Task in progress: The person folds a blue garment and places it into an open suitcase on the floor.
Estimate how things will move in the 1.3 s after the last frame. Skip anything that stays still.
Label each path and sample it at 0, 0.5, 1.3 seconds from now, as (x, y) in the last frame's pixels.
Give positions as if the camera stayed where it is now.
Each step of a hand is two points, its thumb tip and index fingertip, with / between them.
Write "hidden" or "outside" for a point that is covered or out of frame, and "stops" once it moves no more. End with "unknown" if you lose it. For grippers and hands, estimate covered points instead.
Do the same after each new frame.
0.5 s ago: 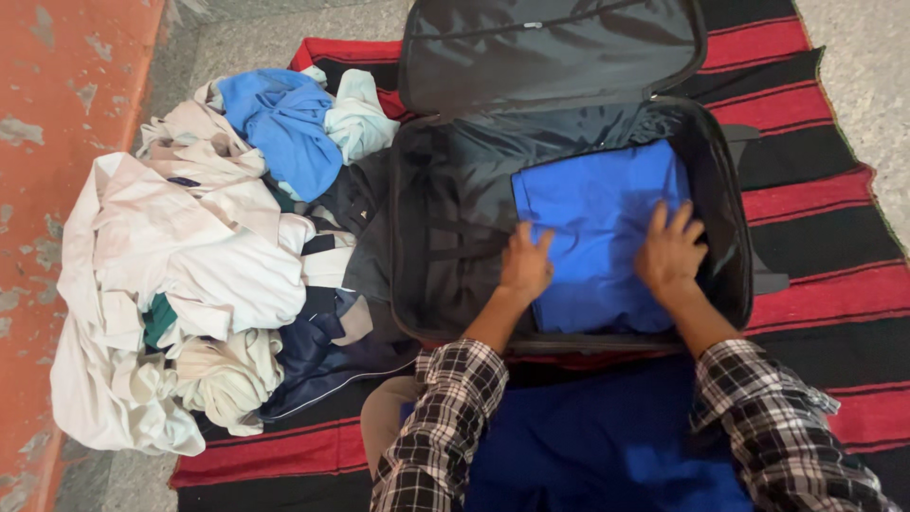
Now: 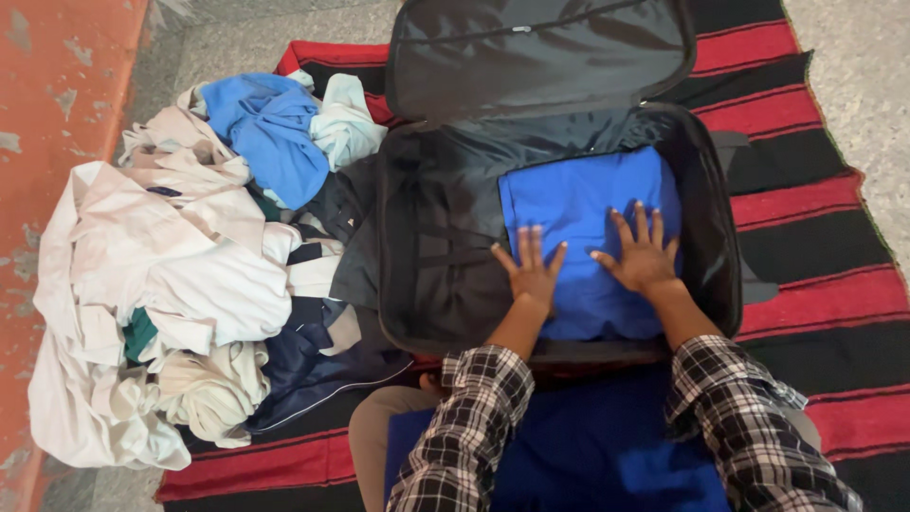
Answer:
left hand: (550, 307)/(562, 242) (585, 326)/(584, 261) (536, 303)/(528, 291)
right hand: (591, 262)/(612, 215) (594, 293)/(614, 228) (614, 312)/(622, 298)

